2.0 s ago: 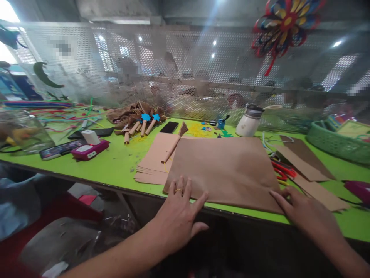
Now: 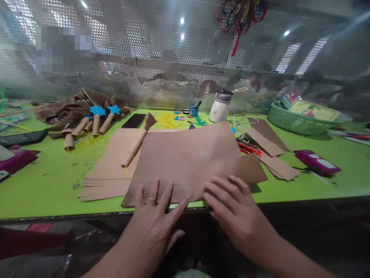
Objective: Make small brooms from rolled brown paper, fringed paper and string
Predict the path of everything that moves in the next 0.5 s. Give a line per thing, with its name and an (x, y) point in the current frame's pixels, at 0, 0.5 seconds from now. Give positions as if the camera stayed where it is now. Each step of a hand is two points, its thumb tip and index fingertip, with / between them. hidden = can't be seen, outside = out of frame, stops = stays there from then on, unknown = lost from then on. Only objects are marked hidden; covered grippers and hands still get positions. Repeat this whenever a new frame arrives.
right hand: (220, 209)/(206, 196) (202, 235)/(192, 202)

